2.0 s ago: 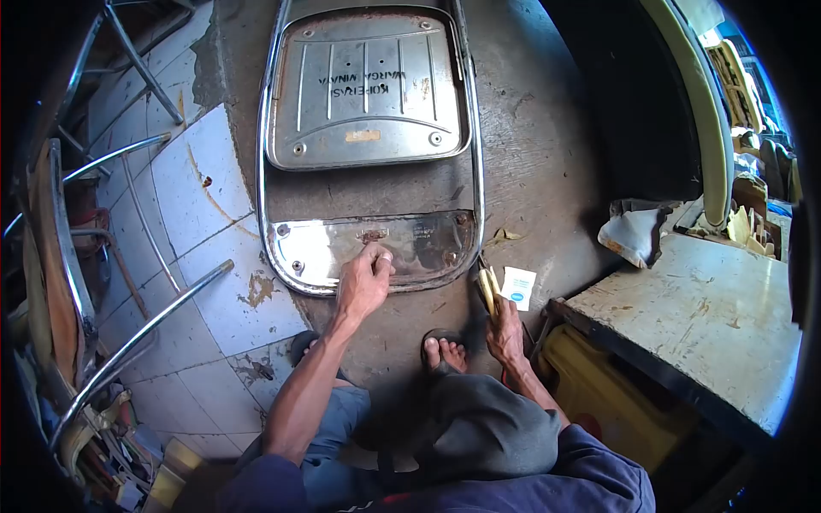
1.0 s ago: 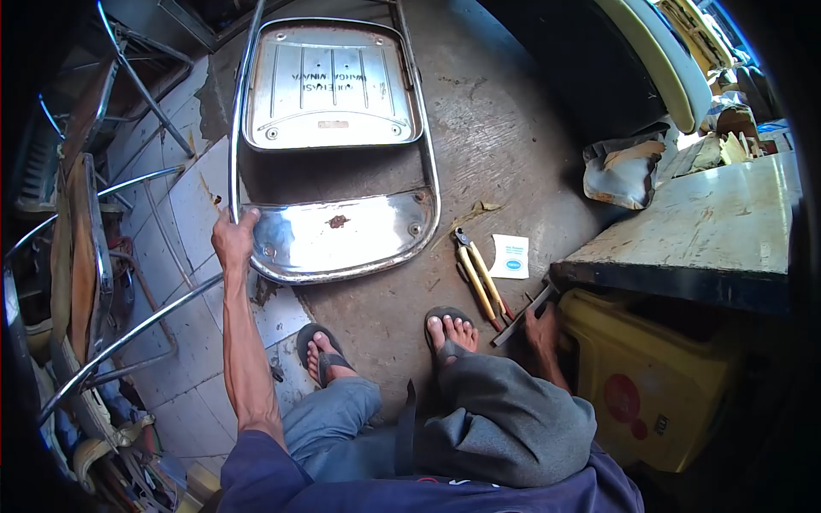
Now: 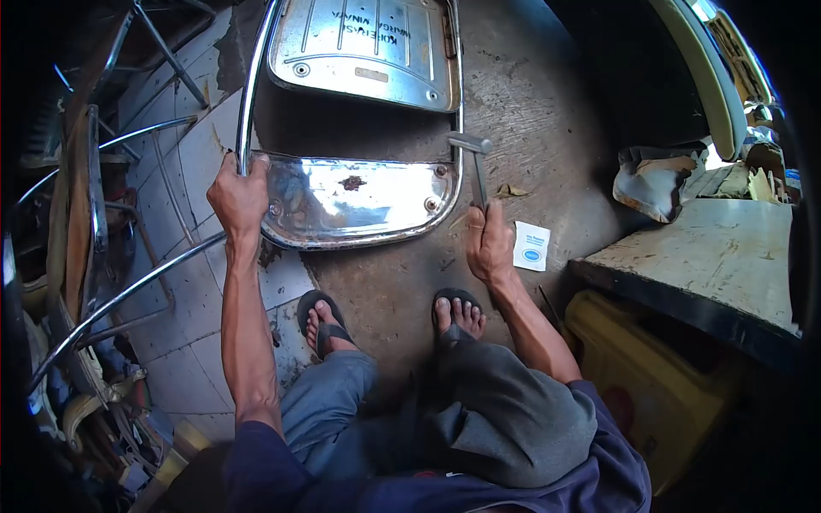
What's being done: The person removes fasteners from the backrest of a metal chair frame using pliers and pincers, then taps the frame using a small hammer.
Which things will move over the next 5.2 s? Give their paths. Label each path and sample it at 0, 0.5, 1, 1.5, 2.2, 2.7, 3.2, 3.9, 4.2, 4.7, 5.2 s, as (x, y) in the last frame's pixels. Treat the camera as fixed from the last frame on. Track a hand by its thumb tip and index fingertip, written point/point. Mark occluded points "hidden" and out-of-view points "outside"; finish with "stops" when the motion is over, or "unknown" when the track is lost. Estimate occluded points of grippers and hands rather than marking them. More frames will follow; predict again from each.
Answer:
chrome metal folding chair: (363, 71) (364, 66) (366, 66) (362, 61) (363, 65) (370, 70) (374, 74) (373, 87) stops
small metal hammer: (481, 177) (476, 182) (492, 201) (462, 194) (469, 198) (470, 193) (477, 184) (488, 153) (489, 139) (483, 148) (479, 150)
left hand: (262, 157)/(249, 166) (261, 155)/(247, 163) (262, 155)/(247, 164) (260, 152)/(243, 160) (259, 158)/(245, 166) (267, 161)/(252, 165) (274, 167)/(258, 178) (284, 178)/(269, 186) (432, 218)/(412, 181) (464, 240)/(477, 203) (465, 238)/(479, 203)
right hand: (471, 211)/(478, 211) (471, 217)/(480, 221) (475, 221)/(483, 218) (467, 216)/(479, 220) (474, 212)/(480, 219) (474, 216)/(487, 220) (478, 215)/(489, 219) (499, 171)/(505, 162) (500, 139)/(502, 141) (491, 128)/(510, 137) (488, 134)/(497, 143)

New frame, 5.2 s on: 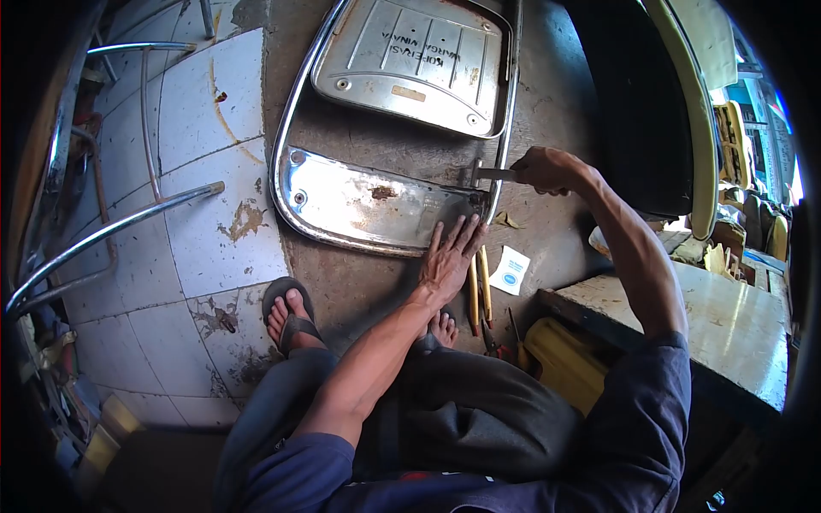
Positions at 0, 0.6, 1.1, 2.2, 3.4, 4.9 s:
chrome metal folding chair: (410, 82) (410, 82) (410, 84) (462, 71) (469, 70) (477, 69)
yellow-handled pincers: (480, 282) (480, 282) (479, 271) (456, 188) stops
small metal hammer: (500, 174) (524, 183) (541, 282) stops
left hand: (461, 253)/(486, 224) (457, 253)/(482, 225) (288, 157)/(261, 143) (316, 131)/(295, 109) (366, 136)/(328, 142) (375, 146)/(344, 137)
right hand: (520, 166)/(522, 175) (542, 193)/(539, 190) (471, 291)/(496, 267) (478, 191)/(482, 177) (478, 192)/(480, 181) (477, 193)/(474, 179)

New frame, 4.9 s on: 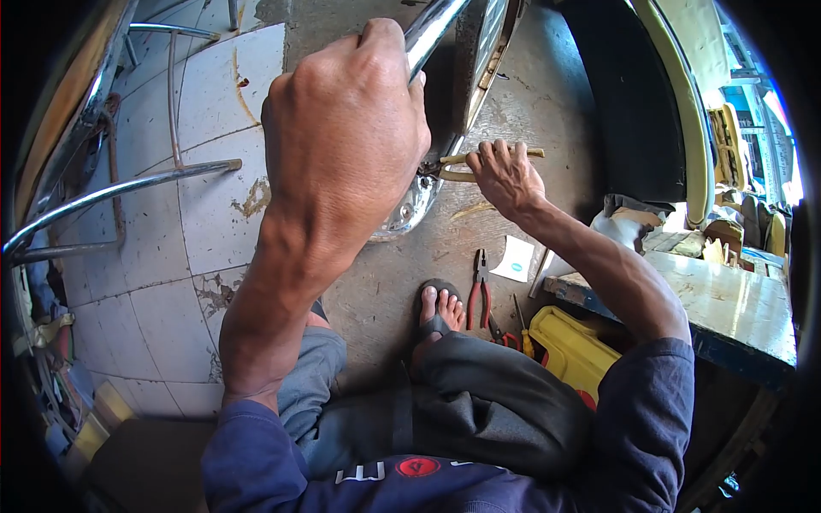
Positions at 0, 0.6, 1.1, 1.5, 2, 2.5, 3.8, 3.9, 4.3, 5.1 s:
left hand: (409, 80)/(388, 67) (411, 81)/(387, 69) (414, 75)/(388, 72) (409, 75)/(382, 70) (409, 78)/(383, 72) (412, 77)/(384, 78) (400, 80)/(372, 79) (400, 81)/(372, 77) (402, 82)/(377, 77) (408, 84)/(380, 80)
right hand: (483, 170)/(480, 158) (480, 167)/(478, 155) (480, 155)/(485, 150) (480, 157)/(468, 143) (478, 155)/(468, 142) (476, 151)/(485, 148) (479, 153)/(481, 139) stops

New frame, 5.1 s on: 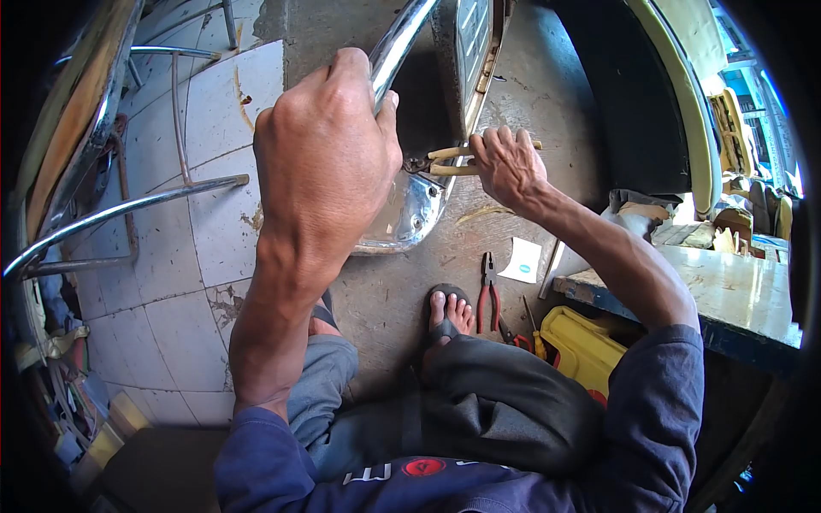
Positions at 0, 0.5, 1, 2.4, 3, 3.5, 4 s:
chrome metal folding chair: (468, 49) (471, 48) (478, 48) (475, 48) (477, 46) (484, 44) (488, 45)
yellow-handled pincers: (458, 162) (459, 163) (458, 160) (454, 159) (454, 155) (453, 150) (452, 146)
right hand: (479, 160)/(483, 144) (477, 158)/(484, 148) (479, 157)/(485, 146) (481, 152)/(484, 134) (483, 155)/(487, 142) (481, 148)/(489, 139) (482, 140)/(489, 131)

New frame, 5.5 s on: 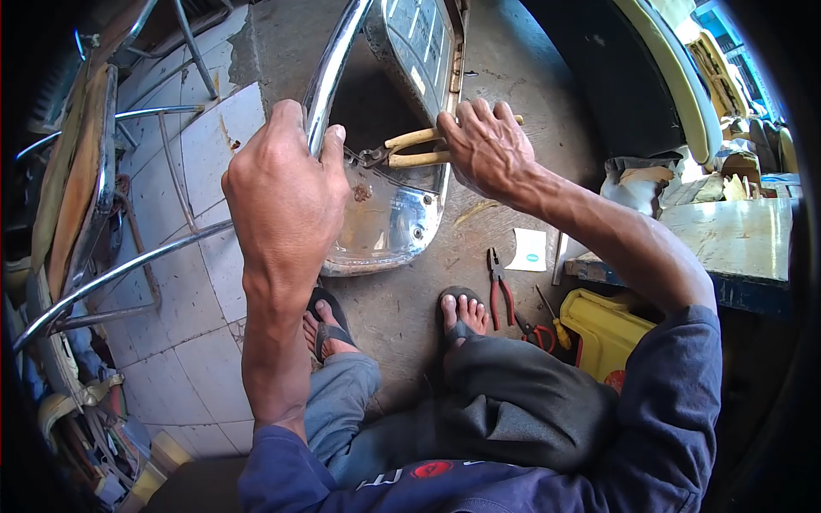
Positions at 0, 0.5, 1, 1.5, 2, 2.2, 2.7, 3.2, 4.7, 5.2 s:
yellow-handled pincers: (418, 147) (417, 144) (411, 142) (411, 140) (409, 135) (406, 136) (400, 134) (400, 129) (395, 126) (394, 127)
left hand: (334, 137)/(310, 142) (337, 139)/(312, 145) (328, 140)/(306, 154) (332, 138)/(308, 151) (338, 138)/(313, 154) (346, 121)/(301, 164) (343, 109)/(298, 165) (352, 111)/(300, 168) stops
right hand: (443, 147)/(454, 125) (446, 135)/(454, 119) (436, 143)/(448, 115) (435, 139)/(447, 112) (444, 121)/(444, 106) (436, 123)/(439, 104) (441, 118)/(446, 106) (440, 114)/(442, 98) (433, 109)/(434, 90) (429, 112)/(431, 92)

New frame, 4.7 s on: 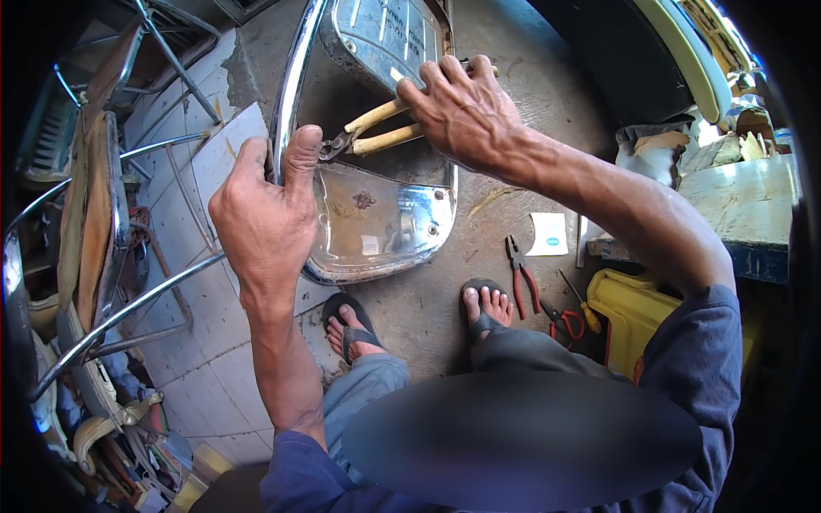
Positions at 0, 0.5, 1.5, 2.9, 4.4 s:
left hand: (321, 131)/(284, 184) (323, 133)/(284, 184) (319, 143)/(283, 195) (305, 145)/(277, 194) (287, 143)/(279, 191)
right hand: (417, 106)/(415, 86) (414, 109)/(413, 89) (418, 115)/(423, 100) (407, 115)/(416, 103) (411, 113)/(411, 95)

